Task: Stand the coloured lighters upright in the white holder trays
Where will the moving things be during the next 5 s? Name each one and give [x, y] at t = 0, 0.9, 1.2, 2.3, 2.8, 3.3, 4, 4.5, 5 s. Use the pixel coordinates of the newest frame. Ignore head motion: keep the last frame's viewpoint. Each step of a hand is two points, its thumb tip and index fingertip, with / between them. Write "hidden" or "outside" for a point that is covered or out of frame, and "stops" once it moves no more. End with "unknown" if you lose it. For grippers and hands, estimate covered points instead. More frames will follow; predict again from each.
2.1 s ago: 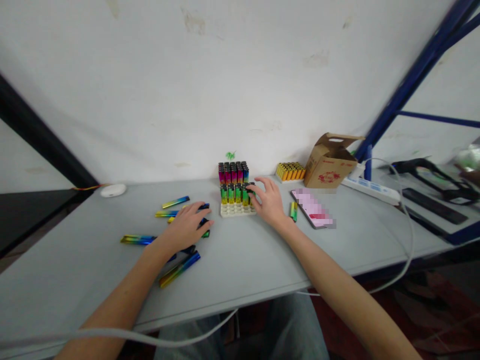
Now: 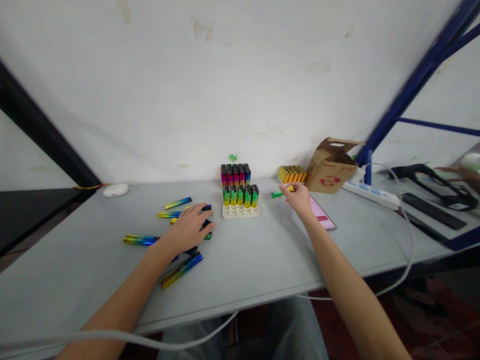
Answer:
green and yellow lighter: [282, 192] [282, 182] [276, 185] [270, 199] [268, 200] [266, 200] [267, 188] [251, 200] [246, 202]
right hand: [280, 185]/[285, 189] [283, 179]/[275, 180] [276, 182]/[274, 184] [268, 190]/[270, 202] [266, 192]/[268, 203] [265, 191]/[266, 204] [268, 187]/[262, 185] [251, 202]/[246, 193] [241, 204]/[237, 201]

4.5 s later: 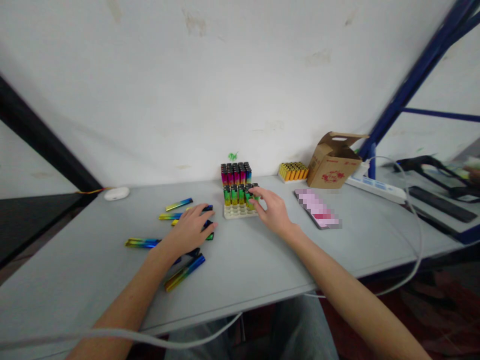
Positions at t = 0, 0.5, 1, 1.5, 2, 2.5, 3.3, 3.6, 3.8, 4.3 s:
green and yellow lighter: [209, 237] [209, 237] [209, 237] [209, 237] [209, 237] [189, 238] [233, 215] [237, 209] [239, 208] [247, 199]
left hand: [215, 223]/[215, 214] [216, 223]/[215, 215] [215, 223]/[215, 215] [215, 223]/[215, 214] [205, 207]/[207, 200] [191, 201]/[193, 201] [214, 210]/[214, 205] [225, 218]/[228, 215] [229, 221]/[232, 222] [222, 216]/[223, 219]
right hand: [252, 201]/[247, 192] [242, 203]/[239, 200] [249, 199]/[243, 191] [243, 202]/[240, 200] [251, 198]/[245, 191] [206, 254]/[196, 239] [236, 214]/[228, 211] [233, 210]/[235, 196] [237, 202]/[234, 205] [248, 189]/[239, 196]

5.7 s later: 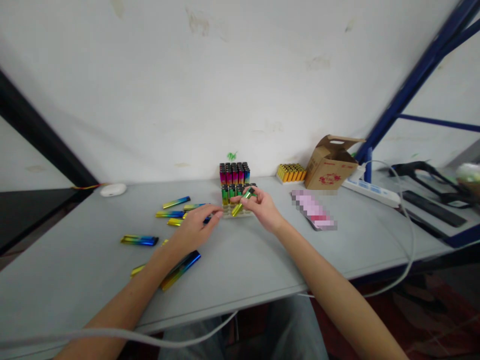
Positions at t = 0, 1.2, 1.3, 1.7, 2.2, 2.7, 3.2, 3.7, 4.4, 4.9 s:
green and yellow lighter: [241, 203] [224, 211] [218, 209] [206, 201] [197, 193] [199, 200] [201, 199] [203, 201] [207, 203] [208, 204]
left hand: [221, 214]/[223, 214] [228, 218]/[226, 220] [225, 213]/[224, 213] [214, 202]/[214, 197] [193, 176]/[201, 194] [197, 182]/[203, 205] [200, 185]/[201, 205] [202, 188]/[204, 207] [205, 193]/[208, 210] [208, 191]/[209, 210]
right hand: [241, 200]/[244, 196] [230, 208]/[228, 206] [244, 196]/[240, 198] [284, 179]/[265, 180] [288, 181]/[268, 179] [288, 180]/[268, 181] [265, 186]/[259, 192] [264, 188]/[258, 192] stops

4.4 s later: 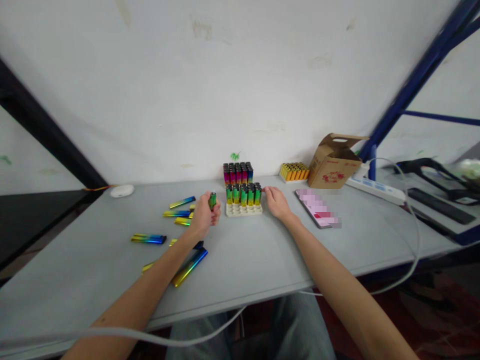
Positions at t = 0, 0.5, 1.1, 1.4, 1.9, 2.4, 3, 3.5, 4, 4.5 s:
green and yellow lighter: [212, 202] [213, 204] [216, 204] [218, 198] [233, 202] [235, 202] [241, 199] stops
left hand: [210, 193]/[213, 209] [213, 191]/[215, 209] [213, 188]/[220, 204] [225, 194]/[222, 197] [242, 211]/[243, 205] [241, 213]/[244, 207] [215, 205]/[217, 201] [199, 201]/[207, 199] [191, 216]/[194, 218] [195, 228]/[197, 223]
right hand: [266, 188]/[261, 193] [265, 188]/[260, 194] [265, 188]/[260, 194] [272, 182]/[268, 181] [245, 198]/[239, 191] [240, 199]/[237, 194] [238, 201]/[236, 197] [238, 198]/[235, 196] [247, 196]/[240, 190] [253, 193]/[251, 183]

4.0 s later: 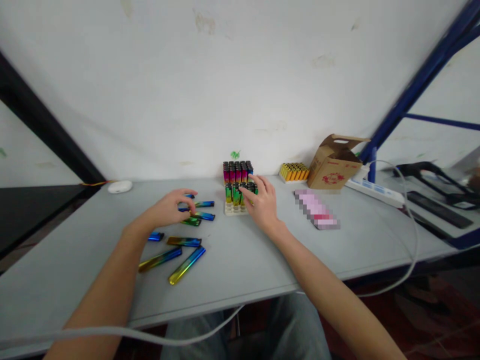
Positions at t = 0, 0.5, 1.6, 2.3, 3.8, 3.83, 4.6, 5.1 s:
green and yellow lighter: [191, 221] [189, 218] [228, 216] [239, 206] [257, 198] stops
left hand: [190, 214]/[192, 216] [193, 226]/[195, 221] [236, 213]/[228, 197] [239, 218]/[241, 227] [237, 216]/[235, 227] stops
right hand: [246, 195]/[239, 189] [253, 193]/[251, 183] [231, 206]/[231, 202] [234, 205]/[231, 204] [264, 182]/[258, 198] [265, 182]/[259, 198] [264, 183]/[262, 202] [261, 188]/[260, 202]

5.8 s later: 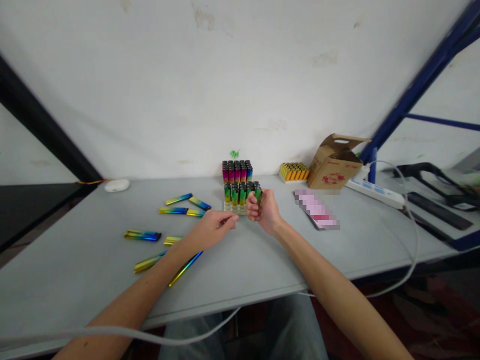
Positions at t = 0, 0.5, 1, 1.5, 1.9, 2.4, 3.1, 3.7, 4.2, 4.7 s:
green and yellow lighter: [258, 197] [256, 198] [252, 197] [247, 198] [244, 198] [237, 198] stops
left hand: [237, 218]/[234, 230] [237, 218]/[234, 230] [235, 216]/[232, 229] [234, 214]/[231, 225] [224, 205]/[224, 215] [218, 202]/[218, 210] stops
right hand: [257, 188]/[256, 201] [257, 187]/[255, 202] [266, 182]/[245, 187] [248, 190]/[239, 186] [243, 193]/[246, 179] [239, 197]/[241, 187] [231, 195]/[230, 193] [230, 199]/[229, 192] [230, 197]/[229, 191] [231, 197]/[229, 188]

